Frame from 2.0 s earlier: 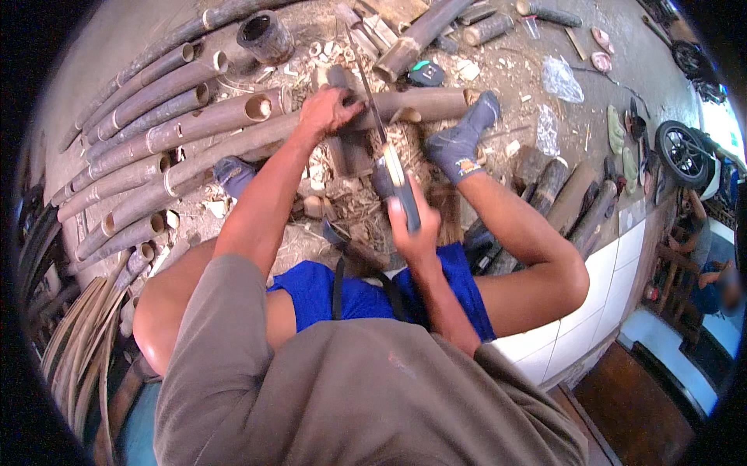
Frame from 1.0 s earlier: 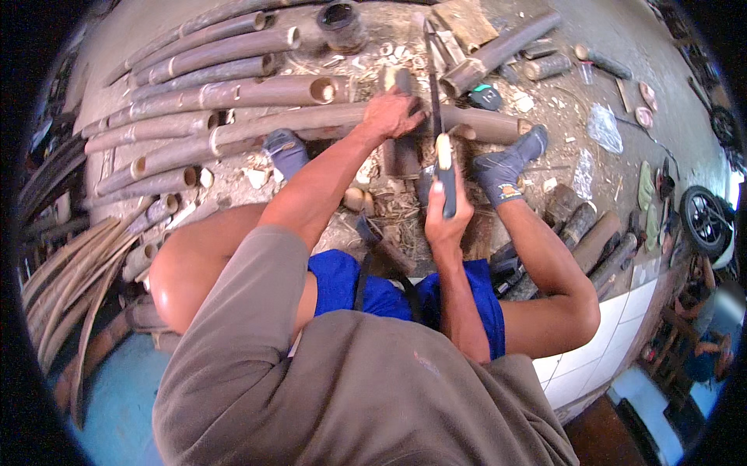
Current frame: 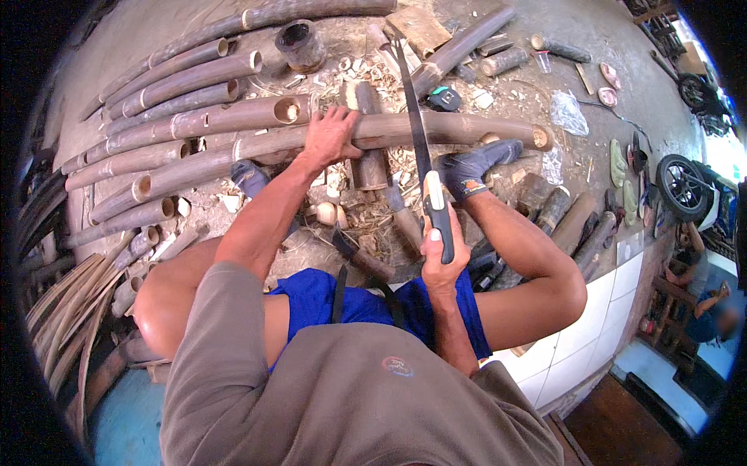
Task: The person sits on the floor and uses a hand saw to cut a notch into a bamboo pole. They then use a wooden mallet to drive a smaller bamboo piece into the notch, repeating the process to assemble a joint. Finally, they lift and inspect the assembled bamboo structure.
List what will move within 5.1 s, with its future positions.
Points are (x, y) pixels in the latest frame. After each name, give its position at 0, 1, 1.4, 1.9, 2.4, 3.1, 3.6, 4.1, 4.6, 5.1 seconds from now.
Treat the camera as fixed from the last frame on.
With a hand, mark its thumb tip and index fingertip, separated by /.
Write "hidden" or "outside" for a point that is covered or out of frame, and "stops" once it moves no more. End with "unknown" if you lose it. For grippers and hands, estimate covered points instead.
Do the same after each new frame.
hand saw with black and cream handle: (425, 162) (403, 177) (400, 168) (397, 173) (396, 165) (405, 192) (397, 146) (401, 139) (394, 167) (382, 135)
left hand: (355, 156)/(355, 116) (376, 126)/(361, 111) (377, 127)/(362, 112) (375, 126)/(361, 110) (373, 125)/(357, 111) (377, 127)/(361, 113) (369, 123)/(362, 113) (378, 123)/(367, 109) (373, 124)/(361, 108) (371, 124)/(362, 109)
right hand: (434, 231)/(445, 206) (412, 238)/(427, 212) (407, 230)/(424, 202) (404, 234)/(422, 207) (399, 225)/(416, 195) (409, 242)/(426, 213) (403, 204)/(417, 179) (405, 197)/(421, 173) (399, 224)/(415, 199) (380, 190)/(399, 166)

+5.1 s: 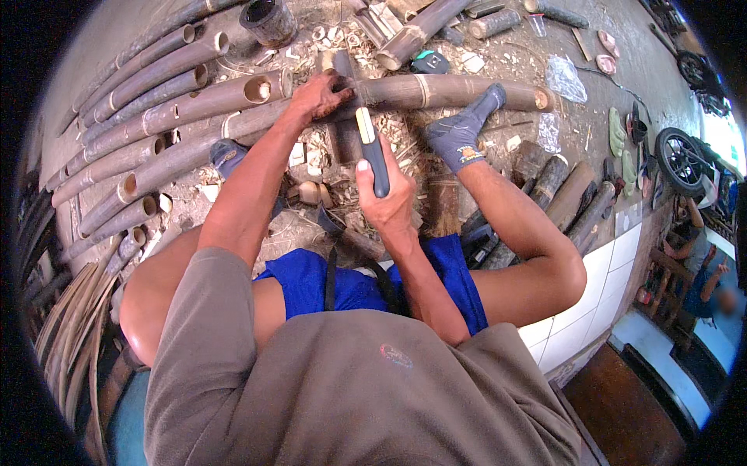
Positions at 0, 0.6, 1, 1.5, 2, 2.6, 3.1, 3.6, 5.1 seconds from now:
hand saw with black and cream handle: (361, 107) (377, 156) (376, 153) (363, 117) (413, 129) (404, 139) (388, 145) (407, 142) (386, 162)
long notched bamboo pole: (287, 114) (284, 117) (286, 117) (286, 115) (285, 115) (325, 105) (320, 106) (317, 107) (324, 105)
left hand: (351, 94)/(340, 80) (354, 95)/(343, 82) (352, 96)/(343, 82) (357, 92)/(347, 83) (257, 148)/(247, 109) (360, 122)/(350, 83) (352, 101)/(319, 96) (345, 125)/(325, 87) (355, 98)/(324, 89)
right hand: (362, 167)/(383, 139) (384, 221)/(403, 188) (385, 218)/(400, 187) (369, 174)/(384, 147) (430, 208)/(440, 177) (421, 212)/(433, 181) (406, 213)/(416, 185) (429, 210)/(431, 186) (398, 228)/(414, 198)

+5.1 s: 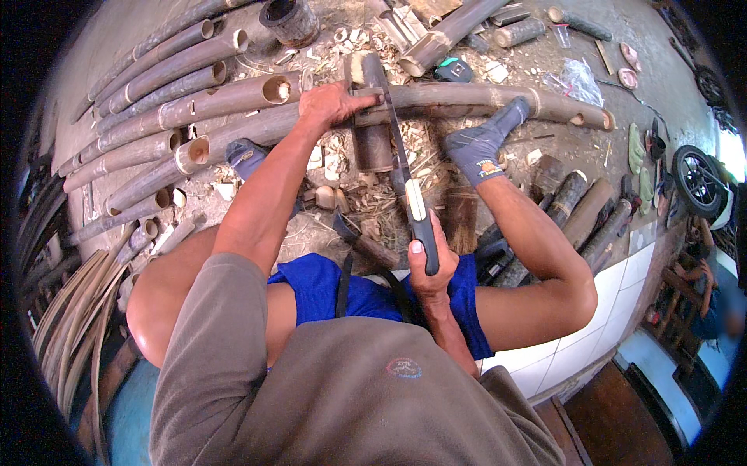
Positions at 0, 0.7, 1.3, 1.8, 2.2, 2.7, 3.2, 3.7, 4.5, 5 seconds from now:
hand saw with black and cream handle: (406, 172) (393, 133) (393, 136) (396, 139) (400, 118) (400, 165) (393, 162) (395, 162) (388, 128) (386, 101)
left hand: (377, 103)/(345, 92) (374, 102)/(338, 96) (377, 105)/(346, 91) (377, 104)/(344, 99) (374, 102)/(347, 94) (370, 103)/(348, 89) (369, 102)/(342, 90) (374, 106)/(345, 91) (366, 93)/(344, 99) (362, 90)/(347, 95)
right hand: (414, 241)/(432, 211) (397, 206)/(415, 177) (397, 201)/(414, 173) (402, 208)/(419, 180) (409, 179)/(421, 153) (408, 232)/(426, 203) (395, 230)/(416, 198) (397, 222)/(420, 190) (390, 194)/(408, 166) (389, 156)/(407, 131)

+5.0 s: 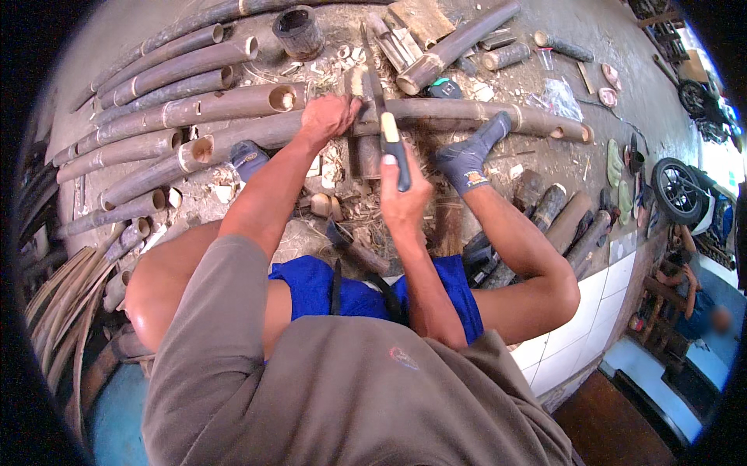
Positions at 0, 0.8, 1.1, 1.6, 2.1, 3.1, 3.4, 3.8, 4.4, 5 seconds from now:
hand saw with black and cream handle: (384, 113) (421, 156) (417, 158) (404, 164) (394, 173) (382, 131) (393, 168) (392, 169) (383, 167) (381, 151)
long notched bamboo pole: (342, 118) (347, 120) (367, 121) (375, 118) (373, 118) (374, 121) (370, 120) (374, 119) (366, 120) (374, 118)
left hand: (358, 104)/(343, 108) (290, 153)/(288, 112) (357, 143)/(354, 106) (374, 123)/(352, 104) (370, 118)/(342, 100) (370, 120)/(346, 107) (363, 112)/(341, 107) (365, 113)/(346, 108) stops
right hand: (385, 162)/(401, 141) (433, 227)/(439, 203) (431, 226)/(440, 200) (417, 228)/(427, 202) (401, 234)/(418, 207) (391, 182)/(402, 163) (399, 215)/(410, 190) (399, 219)/(411, 194) (394, 226)/(412, 198) (384, 205)/(399, 179)

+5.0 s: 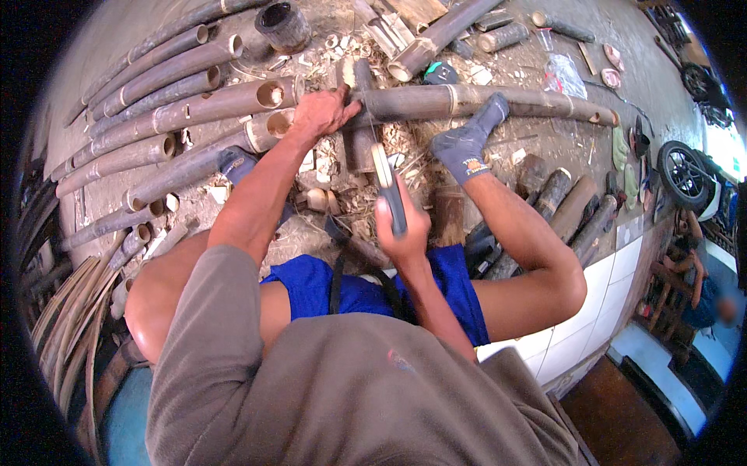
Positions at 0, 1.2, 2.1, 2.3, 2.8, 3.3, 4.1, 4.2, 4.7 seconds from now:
hand saw with black and cream handle: (376, 142) (375, 140) (621, 154) (671, 227) (603, 258) (549, 268) (527, 267) (529, 270) hidden
long notched bamboo pole: (370, 107) (370, 106) (364, 107) (369, 110) (390, 114) (380, 108) (345, 111) stops
left hand: (360, 105)/(341, 93) (355, 98)/(341, 97) (368, 122)/(339, 97) (365, 129)/(341, 97) (349, 133)/(325, 101) (329, 151)/(313, 108) (319, 138)/(304, 112) (322, 135)/(307, 112) (318, 129)/(308, 110)
right hand: (381, 198)/(396, 170) (382, 210)/(399, 182) (645, 251)/(647, 217) (669, 290)/(673, 271) (602, 283)/(591, 275) (527, 277)/(545, 278) (496, 273)/(524, 268) (497, 274)/(525, 270) (468, 270)/(491, 259)

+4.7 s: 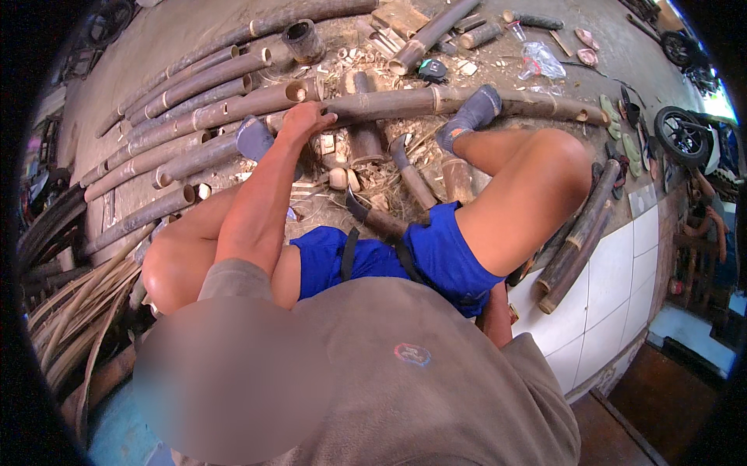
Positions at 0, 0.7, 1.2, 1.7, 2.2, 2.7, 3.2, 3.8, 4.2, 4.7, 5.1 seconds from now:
worn wooden club mallet: hidden hidden (701, 181) (641, 109) (634, 124) (635, 125) (633, 129) (629, 129) (620, 109) (621, 104) (534, 110)
curved knife with thick wooden handle: (373, 218) (373, 218) (373, 218) (371, 223) (381, 212) (383, 226) (374, 218) (394, 116) (257, 19) (338, 48) (427, 97)
left hand: (335, 118)/(325, 107) (340, 130)/(332, 102) (342, 135)/(337, 105) (383, 237)/(391, 222) (387, 223)/(390, 206) (420, 192)/(428, 186) (404, 234)/(409, 216) (400, 124)/(387, 103) (261, 11)/(259, 17) (271, 17)/(260, 24) (441, 103)/(424, 80)
right hand: (485, 243)/(507, 231) (523, 226)/(540, 219) (711, 189)/(686, 148) (665, 133)/(622, 107) (657, 143)/(610, 120) (653, 153)/(612, 124) (656, 149)/(615, 123) (649, 150)/(616, 122) (641, 143)/(606, 119) (619, 138)/(602, 116) (534, 139)/(528, 142)

